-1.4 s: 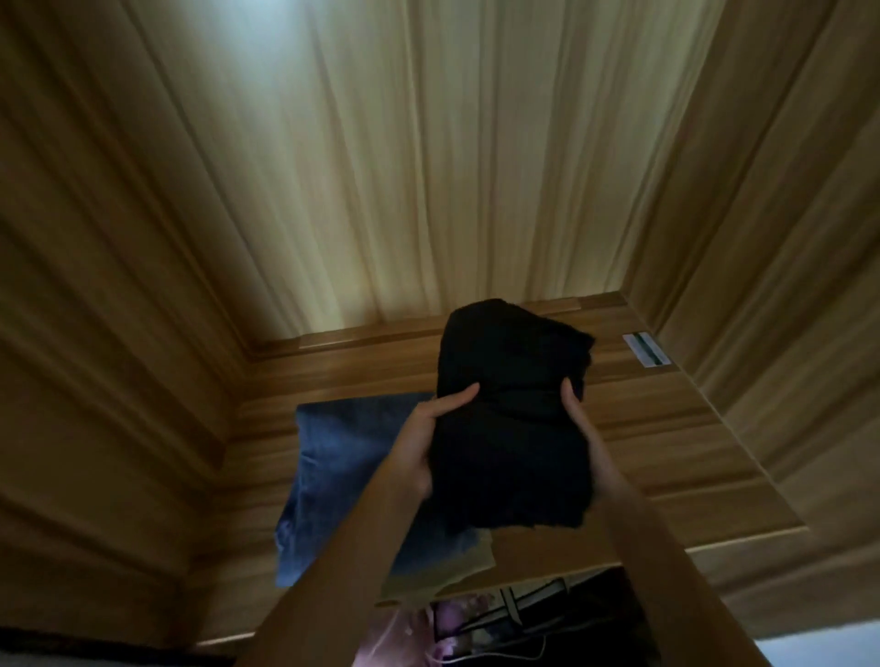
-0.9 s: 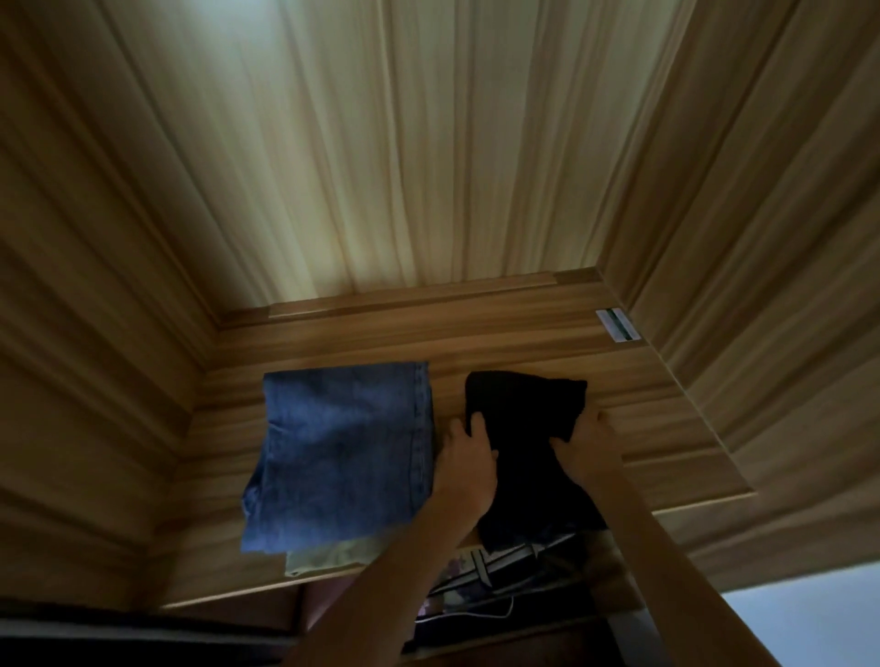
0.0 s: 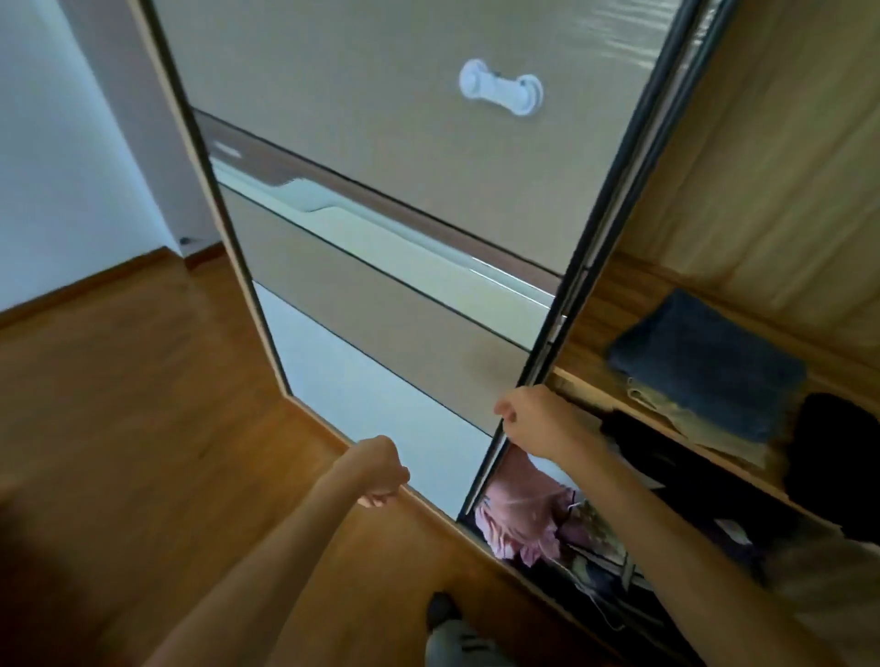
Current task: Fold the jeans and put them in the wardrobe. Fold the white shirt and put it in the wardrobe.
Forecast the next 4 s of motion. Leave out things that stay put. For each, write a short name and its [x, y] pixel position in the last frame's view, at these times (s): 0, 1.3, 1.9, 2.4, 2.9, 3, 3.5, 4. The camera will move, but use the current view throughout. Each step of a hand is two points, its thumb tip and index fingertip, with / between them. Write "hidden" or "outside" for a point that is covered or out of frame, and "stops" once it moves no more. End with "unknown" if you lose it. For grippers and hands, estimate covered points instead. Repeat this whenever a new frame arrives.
left hand: [406, 467]/[399, 480] outside outside outside outside outside unknown
right hand: [514, 415]/[497, 407] outside outside outside outside outside outside unknown

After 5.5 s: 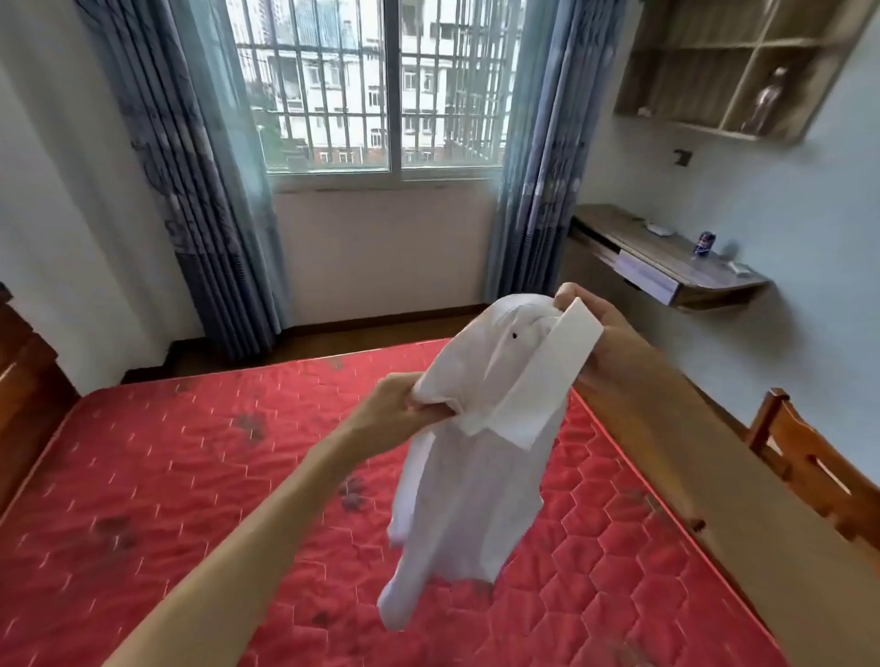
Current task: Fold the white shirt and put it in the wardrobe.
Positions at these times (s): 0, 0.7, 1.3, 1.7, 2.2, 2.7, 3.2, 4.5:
white button-up shirt: [478, 440] [364, 463] [388, 633] [395, 665] [383, 613] [397, 634] [400, 654] outside
left hand: [453, 409]/[446, 410] [304, 398]/[273, 403] outside/[269, 645] [254, 637]/[276, 613] [289, 556]/[295, 536] outside outside outside
right hand: [535, 323]/[554, 313] [457, 383]/[447, 397] [511, 596]/[519, 601] [468, 585]/[470, 583] [421, 533]/[414, 523] outside outside outside

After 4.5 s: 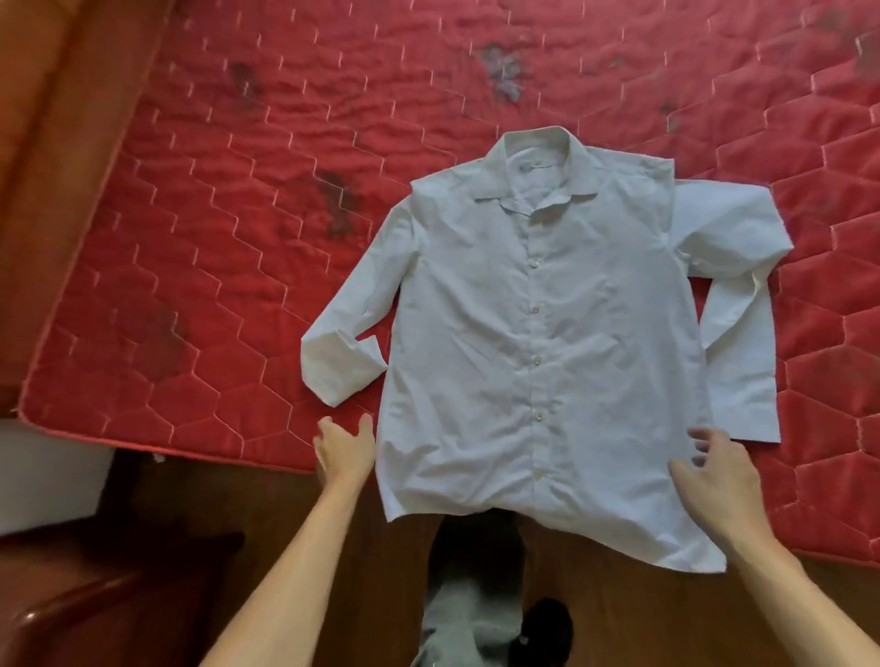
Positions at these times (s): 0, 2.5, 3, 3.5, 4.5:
white button-up shirt: [539, 344] [501, 266] [529, 282] [510, 253] [525, 298]
left hand: [363, 415]/[331, 424] [356, 264]/[363, 239] [448, 300]/[450, 279] [369, 287]/[376, 290] [478, 276]/[476, 237]

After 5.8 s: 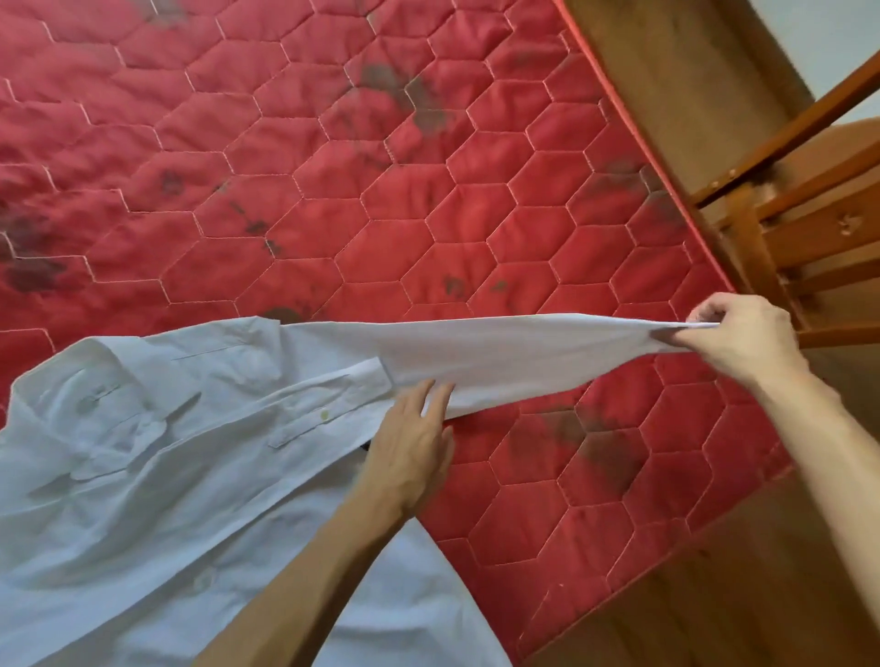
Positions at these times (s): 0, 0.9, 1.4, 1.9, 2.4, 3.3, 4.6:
white button-up shirt: [220, 529] [176, 565] [228, 569] [221, 610] outside [155, 487] outside
left hand: [439, 432]/[446, 387] [70, 513]/[63, 512] outside outside outside outside outside
right hand: [664, 337]/[689, 339] [241, 502]/[246, 463] [407, 599]/[432, 529] outside [412, 660]/[414, 565] [308, 418]/[335, 416] outside

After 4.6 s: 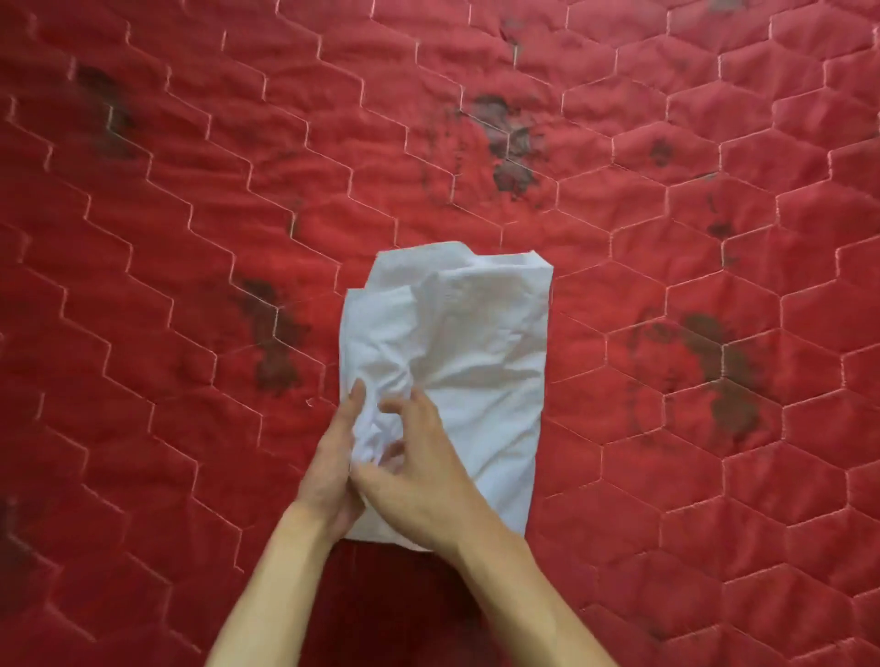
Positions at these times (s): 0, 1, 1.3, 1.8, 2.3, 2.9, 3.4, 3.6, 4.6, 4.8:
white button-up shirt: [451, 385] [432, 438] [431, 391] [452, 403] [432, 385] [440, 395] [438, 393] [429, 393] [373, 607] hidden
left hand: [374, 384]/[420, 395] [329, 478]/[350, 466] [376, 382]/[328, 359] [415, 404]/[383, 365] [476, 406]/[429, 327] [426, 375]/[397, 370] [432, 410]/[411, 360] [406, 417]/[372, 371] outside unknown
right hand: [355, 459]/[370, 407] [537, 459]/[511, 457] [487, 369]/[519, 367] [540, 395]/[541, 430] [504, 348]/[499, 351] [483, 338]/[485, 325] [452, 380]/[452, 333] [460, 351]/[468, 305] outside unknown

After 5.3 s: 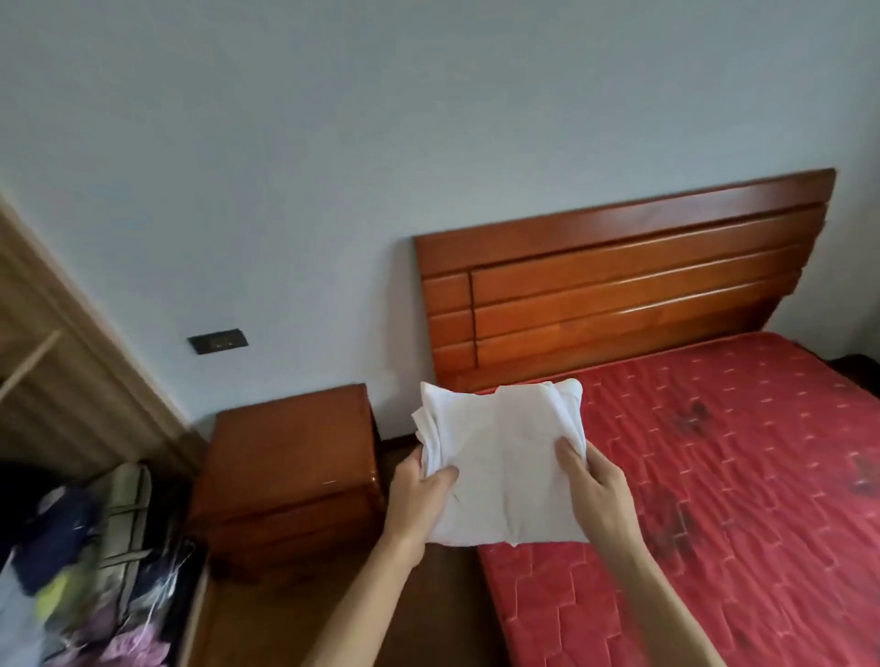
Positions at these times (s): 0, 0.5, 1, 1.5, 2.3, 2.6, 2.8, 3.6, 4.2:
white button-up shirt: [502, 462] [160, 445] outside outside outside outside stops
left hand: [462, 468]/[460, 448] [74, 481]/[78, 464] outside outside outside outside outside outside outside
right hand: [564, 442]/[547, 460] [182, 419]/[210, 419] outside outside outside outside outside outside outside

